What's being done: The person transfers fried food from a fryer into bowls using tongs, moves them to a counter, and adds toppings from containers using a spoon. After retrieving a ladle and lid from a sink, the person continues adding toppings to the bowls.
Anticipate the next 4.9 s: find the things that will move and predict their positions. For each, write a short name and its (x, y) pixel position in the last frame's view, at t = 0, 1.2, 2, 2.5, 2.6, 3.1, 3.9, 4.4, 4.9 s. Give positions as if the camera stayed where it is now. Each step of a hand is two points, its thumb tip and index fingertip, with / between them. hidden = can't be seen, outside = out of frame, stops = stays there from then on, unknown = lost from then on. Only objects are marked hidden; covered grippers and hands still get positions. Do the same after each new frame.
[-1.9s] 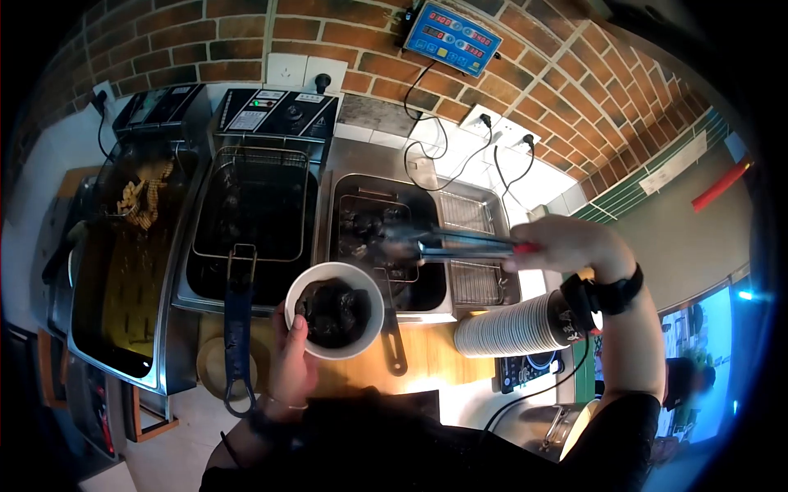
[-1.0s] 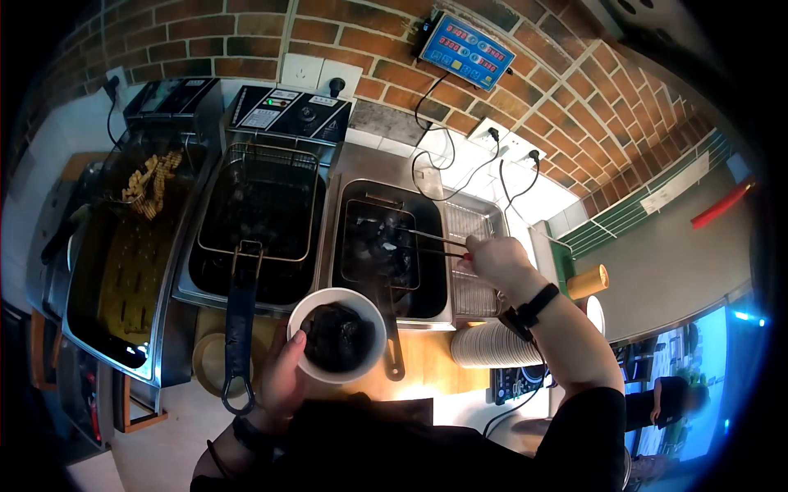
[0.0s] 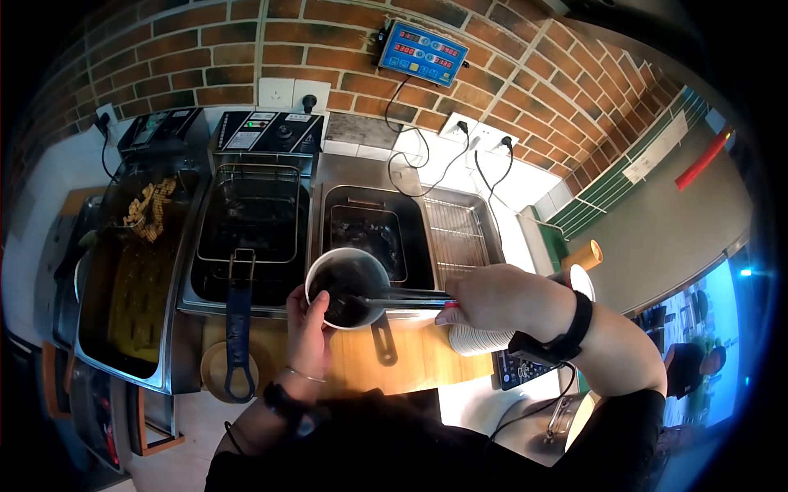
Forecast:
metal tongs with red handle: (400, 299) (397, 280) (403, 234) (393, 221) (392, 221) (377, 217) (395, 228) (415, 265) (400, 323)
black paper bowl with white inside: (347, 289) (347, 278) (328, 331) (320, 341) (321, 343) (325, 342) (326, 330) (333, 316) (346, 317)
left hand: (324, 291)/(312, 279) (328, 285)/(310, 271) (294, 330)/(302, 306) (284, 336)/(301, 320) (286, 338)/(299, 318) (293, 339)/(300, 317) (296, 330)/(302, 313) (301, 317)/(301, 302) (315, 321)/(306, 301)
right hand: (449, 313)/(464, 303) (444, 299)/(461, 287) (424, 248)/(441, 235) (406, 233)/(412, 209) (408, 229)/(415, 206) (391, 222)/(395, 215) (431, 238)/(444, 231) (433, 273)/(444, 290) (452, 342)/(458, 334)

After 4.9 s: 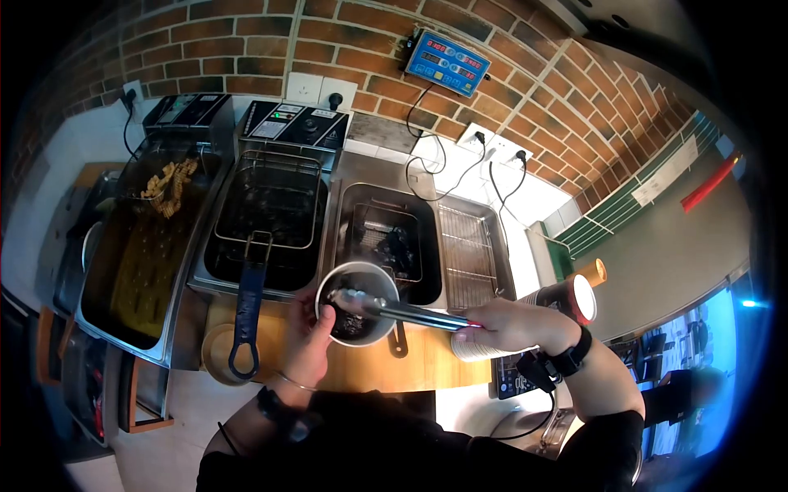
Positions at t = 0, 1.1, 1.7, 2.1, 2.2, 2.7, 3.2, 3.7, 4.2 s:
metal tongs with red handle: (409, 314) (414, 352) (473, 432) (513, 464) (515, 467) (573, 442) (577, 419) (613, 400) (536, 318)
black paper bowl with white inside: (357, 304) (356, 339) (402, 410) (464, 442) (473, 447) (483, 445) stops
black paper bowl with white inside: (570, 301) (570, 301) (570, 301) (570, 301) (570, 301) (573, 308) (599, 297) (599, 281) (460, 380)
left hand: (327, 304)/(319, 286) (322, 330)/(326, 325) (382, 392)/(380, 384) (463, 428)/(454, 418) (475, 436)/(464, 421) (584, 316)/(595, 307) (625, 303)/(627, 296) (622, 271)/(620, 274) (458, 401)/(452, 356)
right hand: (458, 334)/(464, 329) (454, 390)/(472, 381) (484, 472)/(506, 471) outside outside (548, 475)/(544, 479) (556, 454)/(553, 456) (582, 436)/(576, 426) (498, 381)/(504, 362)

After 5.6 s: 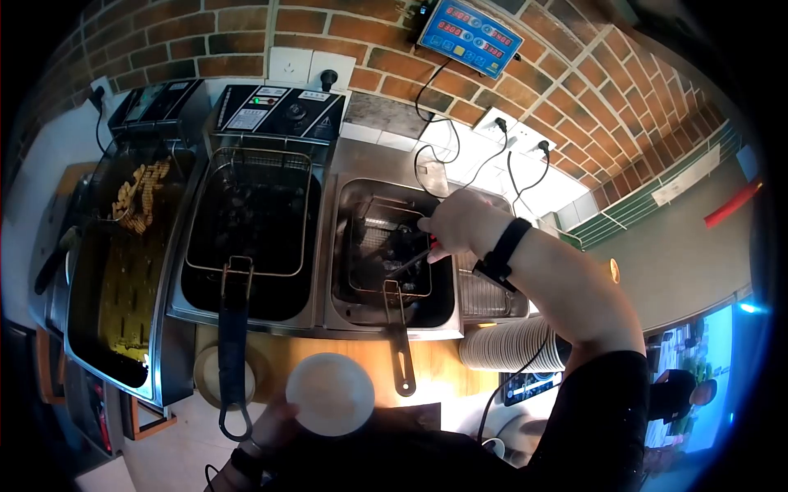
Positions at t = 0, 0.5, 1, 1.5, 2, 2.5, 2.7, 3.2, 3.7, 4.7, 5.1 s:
metal tongs with red handle: (412, 260) (400, 250) (432, 241) (439, 321) (410, 244) (393, 237) (399, 245) (439, 313) (470, 257) (430, 233) (414, 322)
black paper bowl with white inside: (330, 394) (329, 389) (342, 353) (367, 310) (332, 346) (338, 359) (341, 354) (353, 311) (330, 323) (339, 323) (352, 311)
left hand: (296, 403)/(314, 376) (302, 401)/(317, 372) (309, 377)/(323, 346) (341, 343)/(330, 305) (302, 367)/(320, 338) (302, 375)/(317, 344) (304, 372)/(319, 342) (324, 344)/(319, 312) (297, 350)/(318, 325) (305, 350)/(315, 321) (316, 340)/(319, 316)
right hand: (435, 257)/(435, 225) (412, 273)/(419, 255) (469, 262)/(484, 255) (505, 333)/(524, 301) (439, 263)/(459, 236) (406, 248)/(421, 238) (411, 249)/(424, 248) (500, 332)/(521, 306) (515, 283)/(534, 256) (467, 255)/(483, 247) (473, 348)/(499, 317)

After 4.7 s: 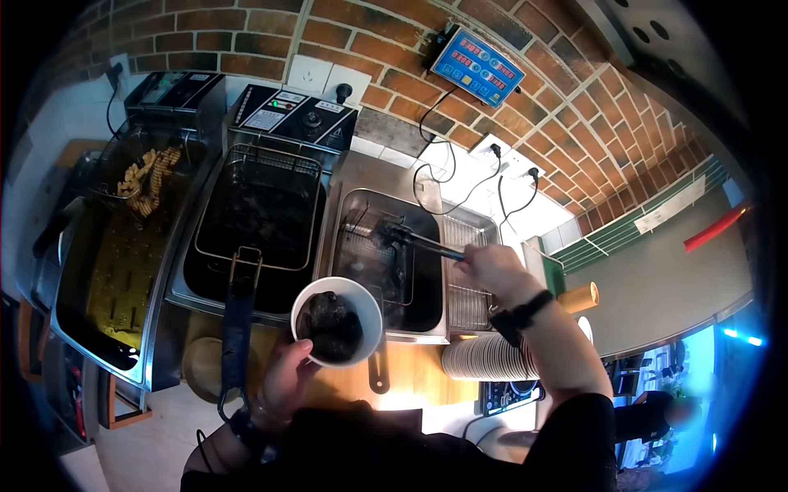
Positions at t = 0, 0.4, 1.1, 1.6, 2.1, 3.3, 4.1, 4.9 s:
metal tongs with red handle: (426, 244) (412, 318) (434, 277) (411, 277) (441, 261) (461, 270) (405, 334) (449, 280)
black paper bowl with white inside: (336, 321) (350, 314) (321, 339) (321, 349) (337, 330) (343, 313) (369, 312) (332, 349)
left hand: (308, 340)/(317, 316) (319, 332)/(321, 310) (283, 354)/(308, 335) (283, 361)/(299, 336) (300, 343)/(321, 326) (314, 331)/(316, 308) (348, 335)/(338, 308) (300, 364)/(312, 335)
right hand: (459, 265)/(473, 259) (465, 343)/(488, 317) (461, 291)/(475, 267) (440, 283)/(445, 276) (475, 279)/(491, 268) (501, 299)/(511, 290) (457, 349)/(469, 336) (483, 298)/(498, 282)

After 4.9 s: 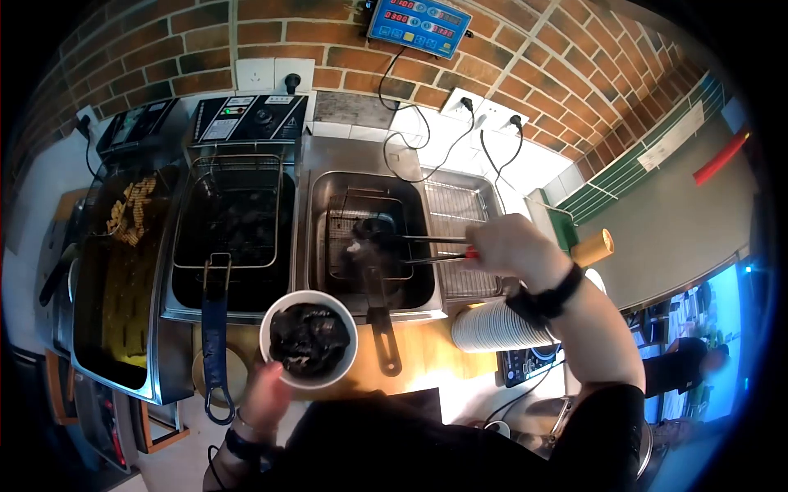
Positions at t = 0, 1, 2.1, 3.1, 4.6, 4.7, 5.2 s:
metal tongs with red handle: (425, 248) (388, 232) (384, 341) (373, 257) hidden hidden hidden
black paper bowl with white inside: (309, 339) (305, 341) (317, 331) (319, 392) outside outside outside
left hand: (277, 358)/(290, 328) (278, 360)/(292, 331) (294, 347)/(297, 327) (287, 393)/(306, 389) outside outside (462, 475)/(458, 472)
right hand: (465, 263)/(481, 242) (414, 242)/(430, 232) (440, 362)/(463, 340) (404, 273)/(415, 251) outside outside outside

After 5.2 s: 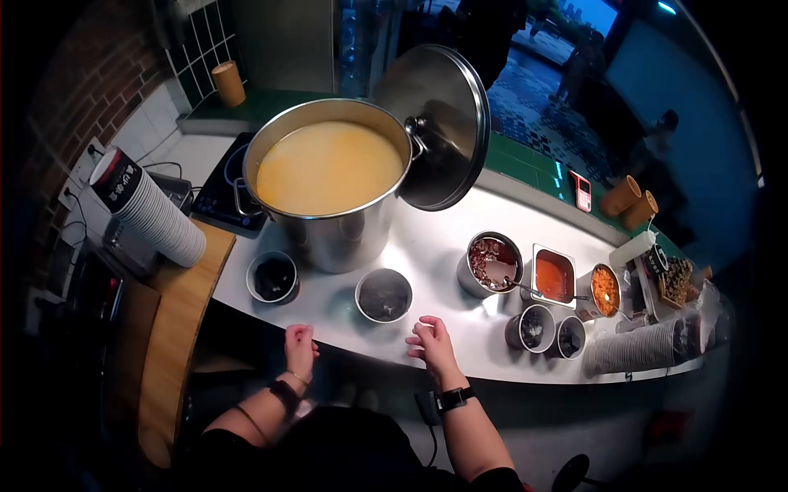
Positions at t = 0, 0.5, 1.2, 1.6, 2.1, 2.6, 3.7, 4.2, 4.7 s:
black paper bowl with white inside: (272, 278) (290, 285) (426, 302) (426, 302) (426, 302) (426, 302) (426, 302) (426, 302) hidden
black paper bowl with white inside: (384, 295) (447, 321) (480, 323) (480, 323) (480, 323) (480, 323) (480, 323) (480, 323) hidden
stack of paper bowls in plastic sleeve: (643, 346) (643, 346) (643, 346) (637, 339) (642, 350) (676, 382) hidden hidden hidden
left hand: (313, 325)/(312, 326) (274, 297)/(275, 297) (525, 340)/(519, 332) (615, 341)/(598, 341) (626, 350)/(615, 358) (660, 361)/(648, 359) unknown
right hand: (419, 324)/(421, 322) (455, 339)/(459, 339) (606, 386)/(602, 383) (637, 358)/(623, 352) (622, 374)/(615, 368) (656, 381)/(649, 376) unknown

